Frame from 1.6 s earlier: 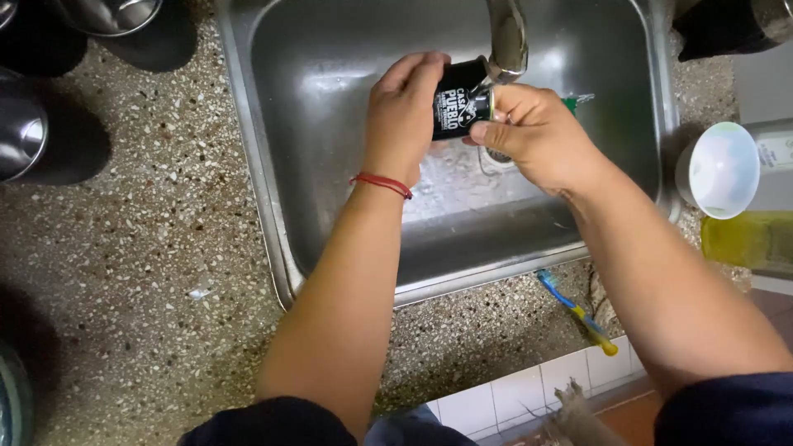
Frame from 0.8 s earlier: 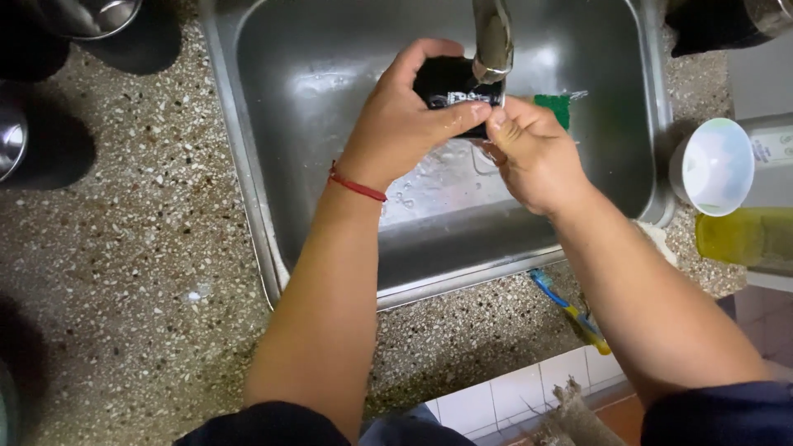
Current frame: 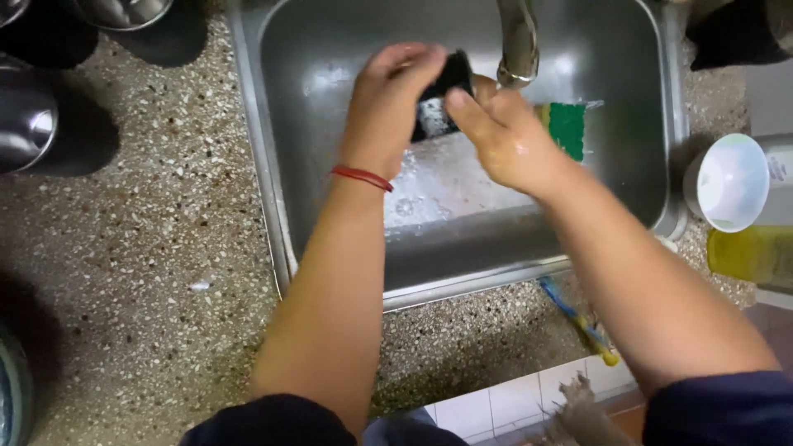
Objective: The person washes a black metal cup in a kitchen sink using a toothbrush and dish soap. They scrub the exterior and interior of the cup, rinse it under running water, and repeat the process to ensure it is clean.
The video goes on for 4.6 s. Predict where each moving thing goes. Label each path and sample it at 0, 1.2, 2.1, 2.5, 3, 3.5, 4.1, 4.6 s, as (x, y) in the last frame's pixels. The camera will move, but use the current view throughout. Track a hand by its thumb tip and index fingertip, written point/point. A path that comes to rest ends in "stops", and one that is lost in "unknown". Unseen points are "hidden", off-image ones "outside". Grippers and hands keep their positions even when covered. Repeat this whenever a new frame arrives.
black metal cup with white logo: (444, 94) (457, 104) (473, 89) (498, 111) (480, 91) (471, 107) (465, 100) (451, 160)
left hand: (438, 53)/(437, 52) (427, 63)/(443, 76) (445, 49)/(454, 48) (460, 58)/(486, 62) (454, 75)/(459, 54) (436, 73)/(434, 101) (465, 78)/(479, 69) (474, 145)/(466, 133)
right hand: (450, 94)/(465, 122) (472, 76)/(491, 125) (502, 51)/(480, 57) (525, 98)/(502, 99) (450, 127)/(446, 108) (460, 132)/(467, 158) (492, 60)/(463, 70) (473, 150)/(452, 162)

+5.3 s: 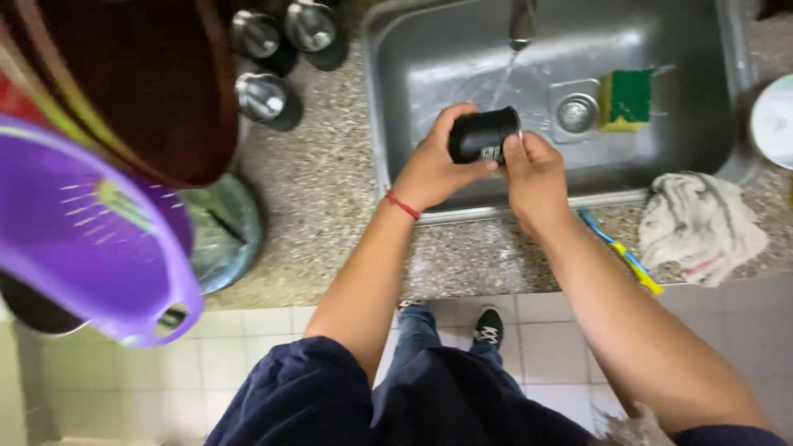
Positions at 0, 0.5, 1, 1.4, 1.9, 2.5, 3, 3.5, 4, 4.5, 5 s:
black metal cup with white logo: (484, 136) (453, 150) (428, 80) stops
black metal cup with white logo: (269, 100) (269, 100) (269, 100) (270, 94) (419, 135) (494, 89) (561, 103) (563, 109) (570, 122) (570, 125) (584, 116)
blue and yellow toothbrush: (619, 250) (619, 250) (619, 250) (619, 250) (619, 250) (614, 251) (589, 143) (600, 137) outside (792, 142) (603, 153)
left hand: (497, 166)/(477, 106) (464, 179)/(445, 130) (439, 99)/(399, 52) (299, 113)/(258, 75) (411, 125)/(414, 137) (476, 81)/(484, 84) (536, 77)/(551, 73) (539, 89)/(553, 95) (549, 96)/(562, 104) (549, 98)/(564, 103) (546, 96)/(570, 92)
right hand: (520, 141)/(504, 147) (477, 199)/(488, 161) (520, 267)/(511, 245) (630, 266)/(634, 242) (576, 244)/(590, 213) (611, 263)/(624, 238) (587, 127)/(582, 129) (594, 121)/(592, 130) outside outside/(768, 144) (593, 140)/(593, 128)

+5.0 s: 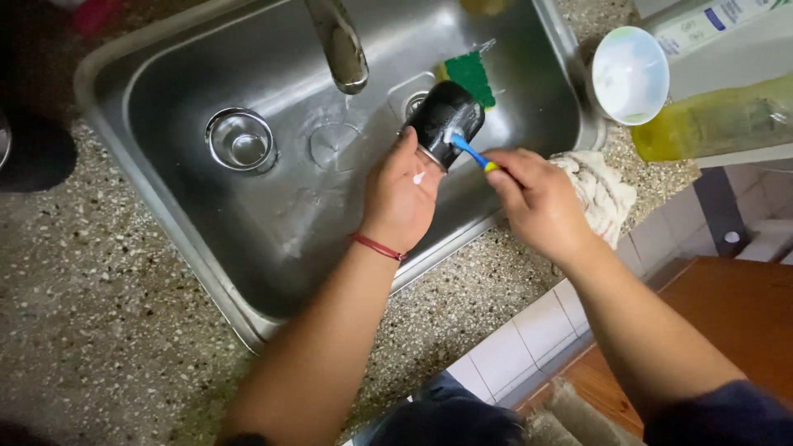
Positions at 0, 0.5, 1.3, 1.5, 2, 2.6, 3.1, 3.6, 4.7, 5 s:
black metal cup with white logo: (445, 123) (435, 120) (432, 117) (437, 116) (437, 123) (432, 122) (428, 123) (425, 118) stops
blue and yellow toothbrush: (488, 166) (485, 158) (468, 168) (468, 172) (491, 139) (487, 137) (477, 159) (487, 142) (479, 144) (473, 149)
left hand: (410, 129)/(434, 114) (414, 126)/(427, 118) (419, 141)/(428, 143) (413, 127)/(431, 137) (400, 119)/(408, 140) (394, 128)/(413, 141) (395, 122)/(413, 133) (399, 122)/(414, 129) (406, 124)/(418, 123) (411, 127)/(423, 124)
right hand: (490, 172)/(482, 156) (479, 167)/(475, 154) (461, 171)/(452, 157) (455, 175)/(450, 162) (488, 146)/(484, 136) (485, 138)/(476, 132) (468, 160)/(465, 152) (482, 148)/(476, 139) (467, 142)/(457, 142) (458, 147)/(452, 145)

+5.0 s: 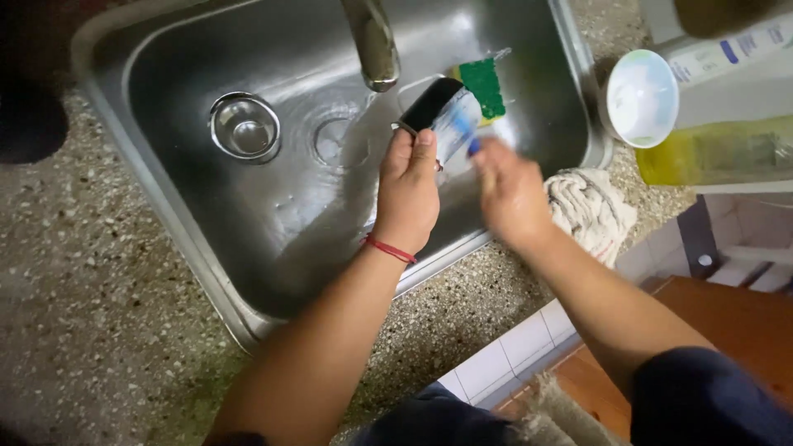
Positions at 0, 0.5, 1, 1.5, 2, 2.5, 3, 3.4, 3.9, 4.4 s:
blue and yellow toothbrush: (481, 156) (478, 165) (470, 171) (476, 171) (485, 159) (495, 149) (505, 132) (489, 155) (497, 142) (498, 140)
left hand: (431, 131)/(441, 128) (432, 133)/(442, 128) (428, 133)/(438, 129) (438, 132)/(446, 127) (440, 139)/(448, 135) (443, 138)/(449, 135) (451, 144)/(454, 140) (444, 140)/(448, 135) (442, 138)/(451, 146) (437, 122)/(449, 133)
right hand: (475, 154)/(467, 152) (471, 160)/(462, 159) (464, 171)/(458, 167) (466, 171)/(458, 165) (480, 159)/(468, 160) (486, 149)/(477, 148) (501, 132)/(487, 135) (481, 156)/(472, 156) (488, 143)/(480, 143) (494, 142)/(487, 137)

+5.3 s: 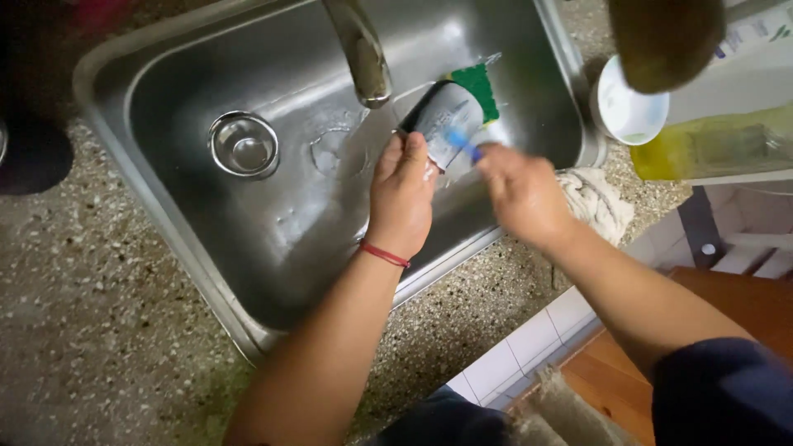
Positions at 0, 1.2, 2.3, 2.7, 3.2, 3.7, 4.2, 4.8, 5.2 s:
blue and yellow toothbrush: (484, 162) (474, 151) (489, 136) (498, 129) (489, 144) (480, 164) (492, 154) (467, 161) (491, 137)
left hand: (417, 128)/(431, 145) (447, 136)/(451, 128) (448, 163)/(443, 136) (454, 164)/(448, 135) (448, 169)/(444, 149) (453, 157)/(451, 133) (457, 162)/(455, 141) (448, 160)/(443, 120) (455, 159)/(448, 128)
right hand: (475, 167)/(471, 167) (474, 151)/(461, 154) (485, 141)/(482, 149) (489, 131)/(486, 136) (485, 148)/(480, 151) (473, 171)/(470, 169) (486, 162)/(482, 156) (470, 162)/(467, 157) (483, 140)/(484, 141)

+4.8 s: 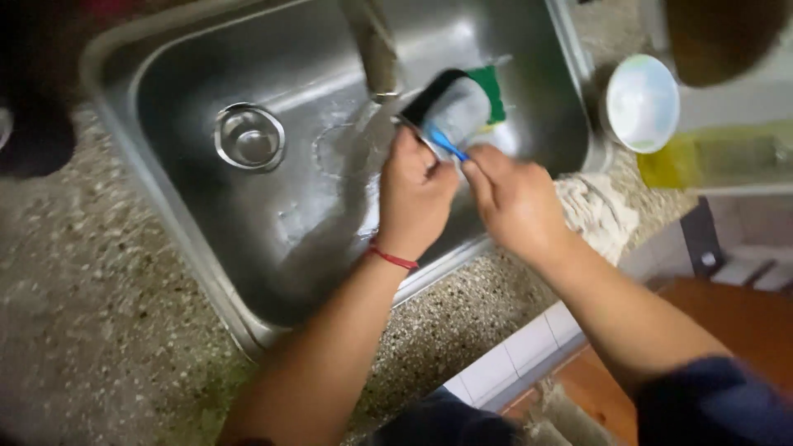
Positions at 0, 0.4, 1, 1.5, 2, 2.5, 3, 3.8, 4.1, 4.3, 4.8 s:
blue and yellow toothbrush: (470, 162) (495, 138) (485, 156) (471, 167) (485, 165) (496, 154) (498, 126) (481, 167) (504, 147) (500, 147) (487, 150)
left hand: (451, 161)/(447, 120) (459, 160)/(452, 128) (445, 169)/(440, 143) (445, 169)/(441, 146) (452, 160)/(455, 134) (452, 163)/(457, 127) (455, 163)/(457, 117) (451, 157)/(453, 136) (454, 159)/(457, 129) (456, 156)/(459, 123) (450, 166)/(454, 131)
right hand: (473, 163)/(470, 158) (487, 141)/(488, 142) (479, 165)/(480, 173) (463, 170)/(459, 173) (479, 168)/(476, 162) (490, 159)/(488, 161) (496, 127)/(490, 130) (475, 169)/(469, 163) (503, 151)/(500, 148) (496, 154)/(494, 156) (481, 156)/(484, 160)

